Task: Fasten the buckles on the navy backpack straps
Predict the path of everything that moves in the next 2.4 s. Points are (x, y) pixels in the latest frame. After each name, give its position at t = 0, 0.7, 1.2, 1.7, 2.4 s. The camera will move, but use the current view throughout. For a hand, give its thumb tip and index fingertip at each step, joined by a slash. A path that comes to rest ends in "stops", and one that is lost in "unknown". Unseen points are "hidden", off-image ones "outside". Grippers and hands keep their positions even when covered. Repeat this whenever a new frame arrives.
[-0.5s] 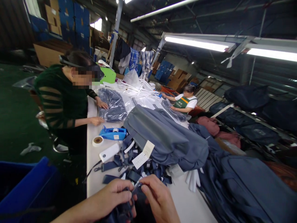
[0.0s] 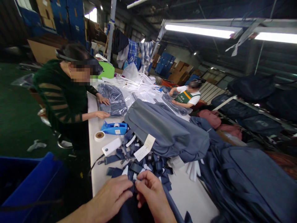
navy backpack: (131, 209) (128, 208) (129, 206) (127, 213) (129, 222)
left hand: (130, 192)/(132, 198) (121, 176)/(119, 183) (117, 177)/(116, 184) (116, 187)/(113, 196) (119, 194)/(117, 199)
right hand: (133, 179)/(137, 181) (140, 179)/(138, 185) (138, 191)/(132, 191) (129, 194)/(130, 202) (129, 210)/(125, 206)

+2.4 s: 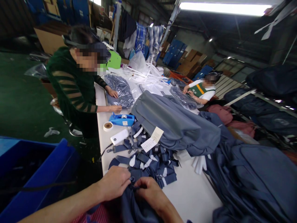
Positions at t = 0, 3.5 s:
navy backpack: (137, 204) (175, 215)
left hand: (128, 180)/(126, 184) (144, 204)/(141, 196)
right hand: (138, 194)/(134, 190) (172, 213)/(161, 195)

